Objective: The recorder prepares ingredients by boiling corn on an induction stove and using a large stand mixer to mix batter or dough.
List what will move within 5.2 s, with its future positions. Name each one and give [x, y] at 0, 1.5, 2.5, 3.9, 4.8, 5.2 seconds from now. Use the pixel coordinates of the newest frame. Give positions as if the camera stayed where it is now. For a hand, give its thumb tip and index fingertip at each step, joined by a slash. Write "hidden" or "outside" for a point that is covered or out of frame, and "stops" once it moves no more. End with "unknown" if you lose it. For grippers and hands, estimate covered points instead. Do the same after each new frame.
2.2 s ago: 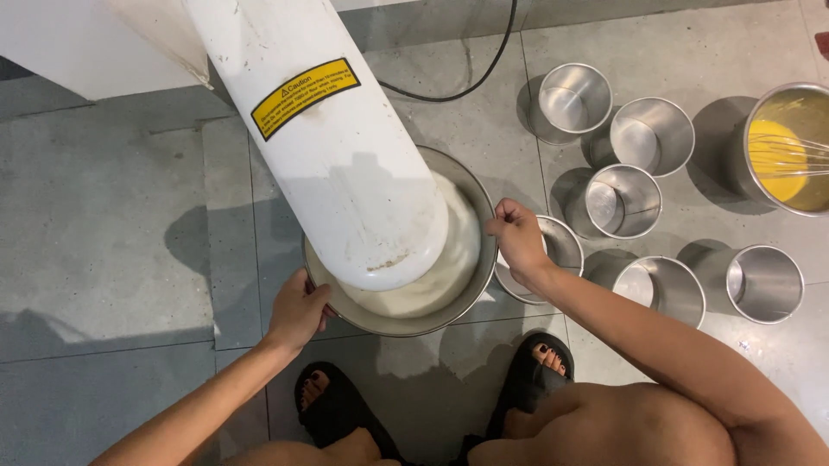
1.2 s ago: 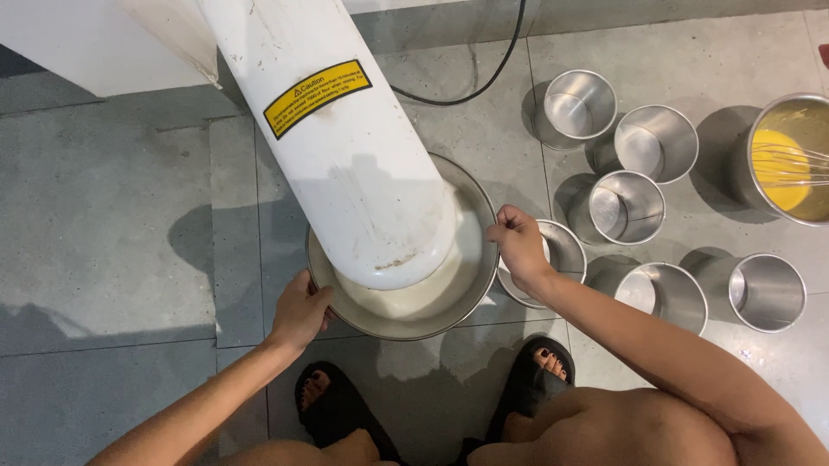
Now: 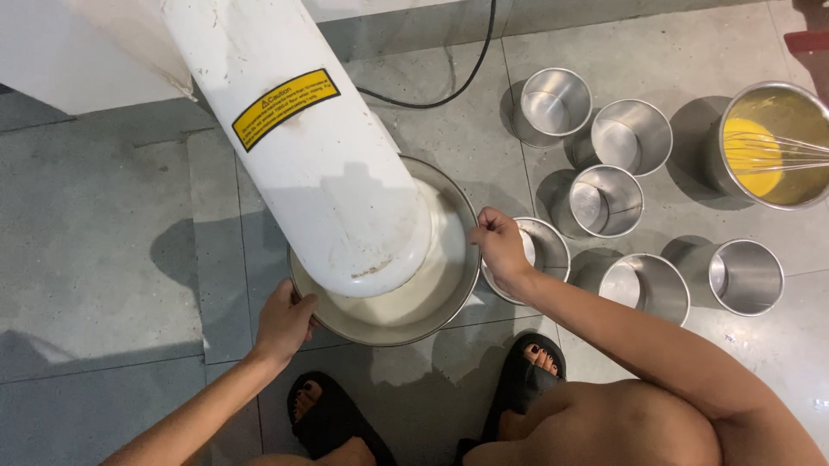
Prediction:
large steel mixing bowl of white batter: [386, 250] [387, 246] [381, 251] [392, 248] [405, 244] [394, 245]
left hand: [315, 297]/[312, 303] [318, 294]/[316, 297] [308, 296]/[308, 299] [324, 292]/[319, 293] [334, 286]/[327, 294] [323, 294]/[315, 303]
right hand: [470, 237]/[484, 236] [474, 229]/[487, 229] [466, 232]/[480, 231] [480, 229]/[488, 229] [490, 229]/[500, 232] [480, 229]/[491, 232]

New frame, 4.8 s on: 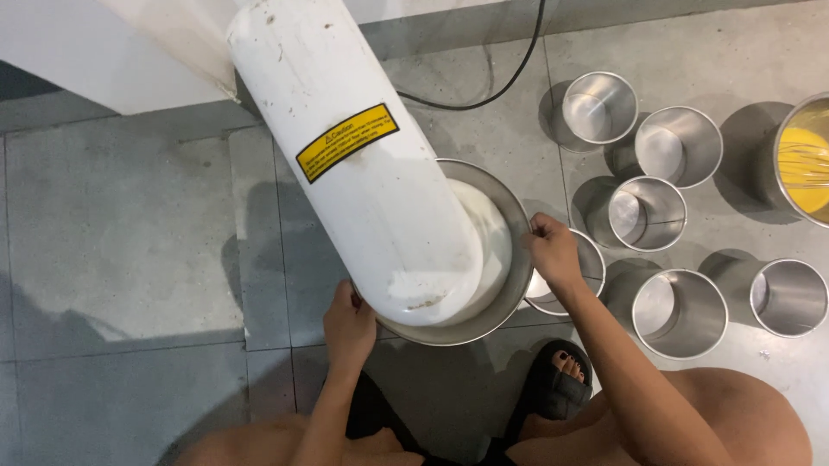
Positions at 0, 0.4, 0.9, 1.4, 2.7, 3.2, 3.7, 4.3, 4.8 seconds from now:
large steel mixing bowl of white batter: [442, 252] [431, 254] [420, 260] [420, 262] [434, 251] stops
left hand: [372, 291]/[366, 298] [361, 298]/[354, 307] [352, 304]/[345, 309] [352, 308]/[346, 312] [364, 299]/[359, 304] stops
right hand: [526, 240]/[537, 244] [516, 240]/[528, 244] [505, 248]/[518, 251] [506, 250]/[518, 254] [521, 238]/[532, 241] stops

